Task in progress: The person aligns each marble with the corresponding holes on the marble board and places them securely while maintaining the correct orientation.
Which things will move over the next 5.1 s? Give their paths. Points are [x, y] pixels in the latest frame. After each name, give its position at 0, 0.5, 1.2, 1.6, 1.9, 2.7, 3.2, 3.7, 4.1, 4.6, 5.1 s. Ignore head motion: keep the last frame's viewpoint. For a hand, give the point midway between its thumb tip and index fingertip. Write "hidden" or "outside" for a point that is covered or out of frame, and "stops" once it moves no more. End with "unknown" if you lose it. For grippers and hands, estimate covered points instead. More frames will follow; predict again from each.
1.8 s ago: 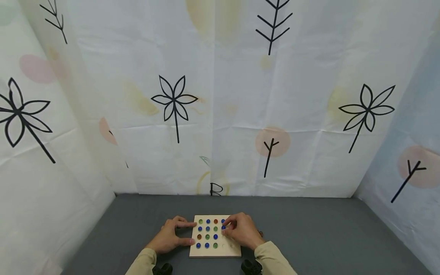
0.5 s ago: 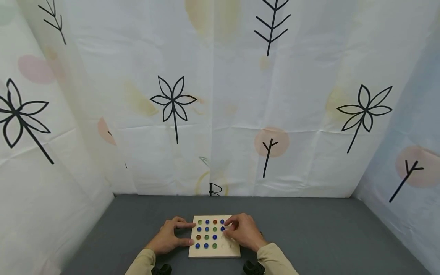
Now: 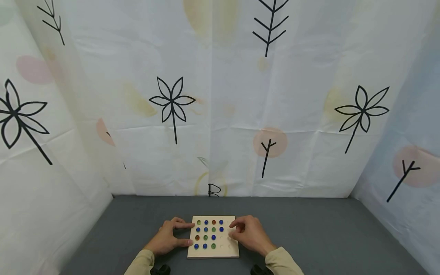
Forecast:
amber red glass marble: hidden hidden hidden [256, 243] [256, 243] [256, 243] [256, 244] [256, 244] [253, 240] [249, 236] [240, 236]
right hand: [228, 234] [235, 236] [247, 236] [255, 236] [259, 238] [257, 248] [255, 250] [254, 249] [252, 245] [247, 241] [237, 241]

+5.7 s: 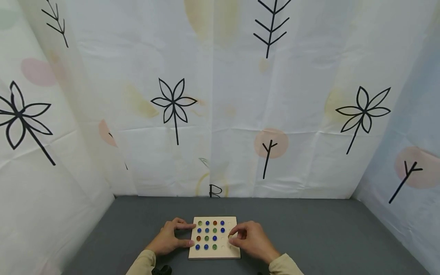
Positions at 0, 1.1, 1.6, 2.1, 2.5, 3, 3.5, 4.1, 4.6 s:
right hand: [228, 242] [220, 241] [220, 242] [219, 242] [220, 241] [229, 241] [235, 241] [246, 242] [254, 245]

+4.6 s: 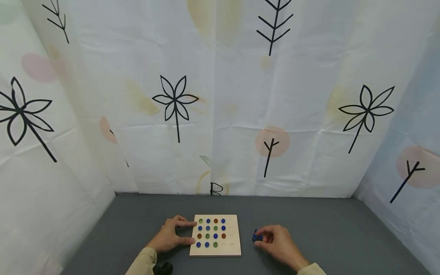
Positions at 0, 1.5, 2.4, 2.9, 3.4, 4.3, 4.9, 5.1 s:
light blue glass marble: [254, 240] [252, 242] [250, 237] [241, 240] [230, 242] [224, 243] stops
right hand: [255, 243] [251, 248] [248, 242] [239, 245] [228, 247] [222, 249] stops

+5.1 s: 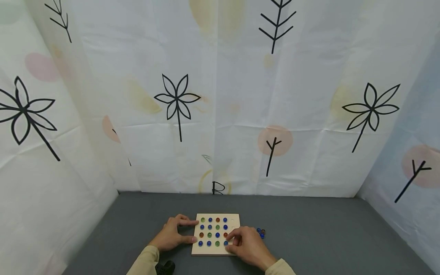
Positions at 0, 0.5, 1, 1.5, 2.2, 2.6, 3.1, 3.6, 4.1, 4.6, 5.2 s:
blue glass marble: hidden hidden hidden [262, 237] [262, 237] [262, 238] [262, 241] [257, 234] [247, 228] [237, 222] [234, 220]
right hand: [225, 248] [233, 245] [244, 245] [255, 243] [260, 241] [260, 243] [260, 245] [255, 239] [245, 232] [235, 226] [232, 223]

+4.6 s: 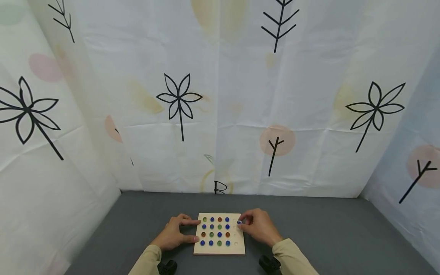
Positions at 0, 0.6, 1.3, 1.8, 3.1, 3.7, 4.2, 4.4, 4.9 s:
right hand: [237, 226] [234, 223] [232, 222] [234, 223] [255, 236] [258, 240] [259, 243] [259, 244] [254, 238]

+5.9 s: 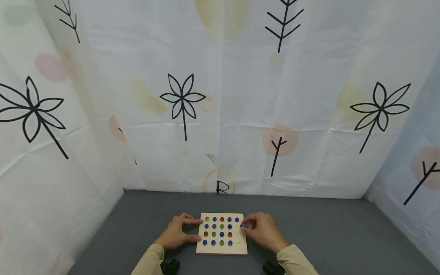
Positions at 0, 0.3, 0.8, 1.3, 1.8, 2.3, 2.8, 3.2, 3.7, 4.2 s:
right hand: [240, 229] [237, 229] [235, 230] [235, 229] [236, 230] [245, 232] [257, 235] [263, 236] [268, 238] [267, 237]

